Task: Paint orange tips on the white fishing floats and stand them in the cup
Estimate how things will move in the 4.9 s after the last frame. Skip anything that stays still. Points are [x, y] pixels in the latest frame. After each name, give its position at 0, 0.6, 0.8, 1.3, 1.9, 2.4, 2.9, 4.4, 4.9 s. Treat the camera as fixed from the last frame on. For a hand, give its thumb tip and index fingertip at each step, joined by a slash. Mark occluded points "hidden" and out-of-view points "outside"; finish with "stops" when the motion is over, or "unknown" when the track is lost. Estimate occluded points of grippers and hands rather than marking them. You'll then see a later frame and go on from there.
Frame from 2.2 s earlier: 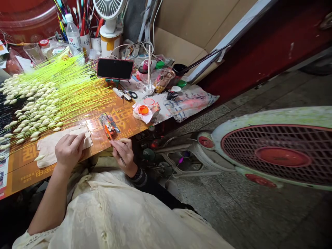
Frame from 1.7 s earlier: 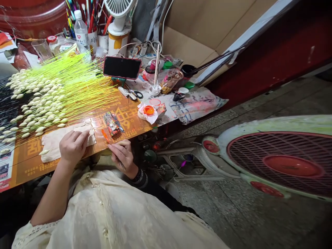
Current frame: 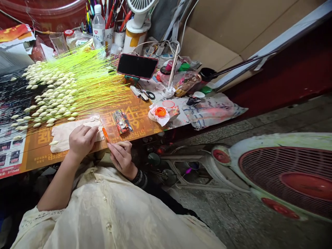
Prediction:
orange-tipped paintbrush: [108, 142] [107, 142] [109, 142] [104, 147] [101, 145] [102, 147] [95, 149] [90, 151] [90, 151]
white fishing float with yellow stem: [53, 143] [53, 143] [54, 143] [51, 145] [49, 147] [49, 146] [50, 148] stops
left hand: [97, 131]/[98, 129] [97, 132]/[98, 129] [97, 131]/[98, 129] [80, 138]/[82, 134] [74, 141]/[76, 137] stops
right hand: [112, 153]/[108, 144] [111, 152]/[106, 143] [112, 152]/[108, 143] [108, 157]/[103, 149] [105, 155]/[98, 148] [105, 157]/[100, 149] [99, 158]/[91, 151] [92, 160]/[86, 154] [94, 161]/[87, 154]

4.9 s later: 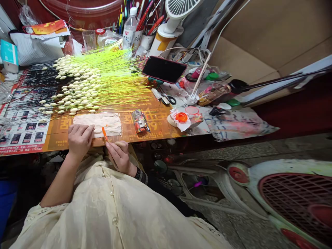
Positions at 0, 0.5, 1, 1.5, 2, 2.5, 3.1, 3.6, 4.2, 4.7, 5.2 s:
orange-tipped paintbrush: [107, 142] [102, 144] [100, 143] [101, 144] [95, 145] [94, 144] [96, 145] [91, 146] stops
white fishing float with yellow stem: [72, 133] [66, 133] [65, 134] [64, 134] [62, 135] [62, 135] [61, 136] stops
left hand: [93, 130]/[95, 127] [85, 132]/[88, 128] [85, 133]/[88, 128] [84, 133]/[87, 128] [82, 134]/[85, 128] [82, 134]/[85, 128] [81, 134]/[83, 127] stops
right hand: [109, 152]/[105, 143] [104, 153]/[99, 146] [103, 152]/[98, 144] [103, 153]/[99, 146] [98, 154]/[91, 148] [97, 153]/[91, 146] [99, 155]/[93, 148] [94, 156]/[87, 149] stops

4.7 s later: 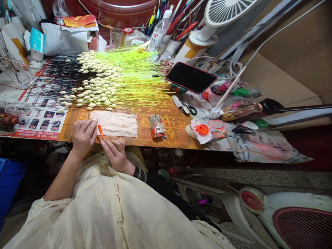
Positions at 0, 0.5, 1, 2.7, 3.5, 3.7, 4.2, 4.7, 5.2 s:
orange-tipped paintbrush: [103, 140] [104, 140] [107, 144] [108, 156] [123, 143] [128, 137] [126, 136] [125, 135] [134, 126]
white fishing float with yellow stem: [76, 127] [76, 126] [77, 127] outside hidden hidden hidden hidden hidden
white fishing float with yellow stem: hidden hidden hidden hidden hidden [87, 110] [87, 111] [86, 110] [95, 127]
left hand: [95, 129]/[98, 121] [95, 129]/[98, 120] [94, 129]/[98, 121] outside [77, 115]/[78, 109] [80, 109]/[80, 109] [79, 105]/[79, 107] [78, 105]/[79, 104] [79, 129]/[84, 127]
right hand: [106, 149]/[101, 142] [107, 150]/[101, 142] [110, 153]/[105, 146] [108, 157]/[104, 155] [123, 151]/[122, 142] [128, 146]/[127, 137] [127, 145]/[126, 135] [127, 146]/[126, 136] [130, 138]/[134, 128]

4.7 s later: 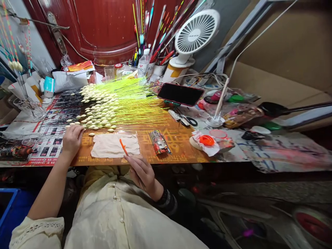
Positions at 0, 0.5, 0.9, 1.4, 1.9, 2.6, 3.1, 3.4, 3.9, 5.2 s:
orange-tipped paintbrush: [128, 156] [136, 146] [139, 149] [138, 150] [138, 151] [147, 143] [243, 152] [264, 146] [249, 143] [259, 155]
white fishing float with yellow stem: [91, 134] [100, 150] [103, 149] [101, 149] [100, 150] [96, 143] [100, 142] [104, 142] [104, 142] [100, 144]
left hand: [83, 131]/[85, 130] [86, 153]/[90, 150] [63, 154]/[72, 149] [63, 154]/[71, 150] [59, 154]/[68, 150] [134, 144]/[141, 139] [135, 141]/[140, 137] [136, 140]/[141, 135] [137, 140]/[141, 136] [137, 143]/[141, 140]
right hand: [132, 167]/[128, 158] [134, 159]/[135, 149] [136, 159]/[138, 147] [136, 159]/[137, 147] [135, 159]/[135, 148] [143, 152]/[147, 138] [241, 154]/[231, 146] [263, 141]/[242, 140] [241, 139]/[228, 137] [265, 149]/[243, 145]

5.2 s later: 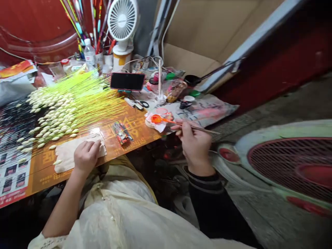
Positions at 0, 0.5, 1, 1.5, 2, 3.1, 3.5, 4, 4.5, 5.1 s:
orange-tipped paintbrush: [184, 126] [179, 136] [136, 144] [136, 141] [134, 143] [140, 145] [127, 149] [123, 148] [125, 147] [118, 153]
right hand: [185, 121]/[175, 121] [179, 136]/[170, 132] [137, 152]/[136, 145] [135, 150]/[136, 142] [133, 151]/[132, 143] [139, 151]/[137, 142] [126, 158]/[125, 150] [125, 157]/[122, 149] [126, 157]/[126, 148] [119, 162]/[116, 153]

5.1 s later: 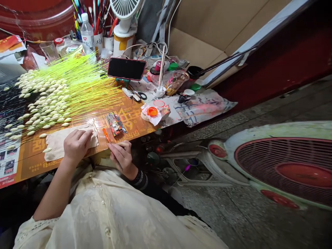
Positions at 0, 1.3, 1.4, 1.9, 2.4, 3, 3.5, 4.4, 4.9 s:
orange-tipped paintbrush: [110, 144] [110, 143] [109, 145] [102, 146] [102, 146] [101, 150] [96, 150] [94, 153] [89, 153]
left hand: [91, 135]/[92, 132] [91, 135]/[92, 132] [92, 135]/[93, 132] [91, 136]/[92, 133] [91, 136]/[93, 133] [79, 142]/[81, 138] [69, 147]/[72, 142] stops
right hand: [111, 152]/[108, 144] [112, 153]/[108, 144] [111, 155]/[107, 146] [105, 156]/[101, 147] [105, 155]/[101, 147] [105, 160]/[98, 153] [100, 161]/[92, 153] [98, 162]/[91, 155] [94, 161]/[85, 156]

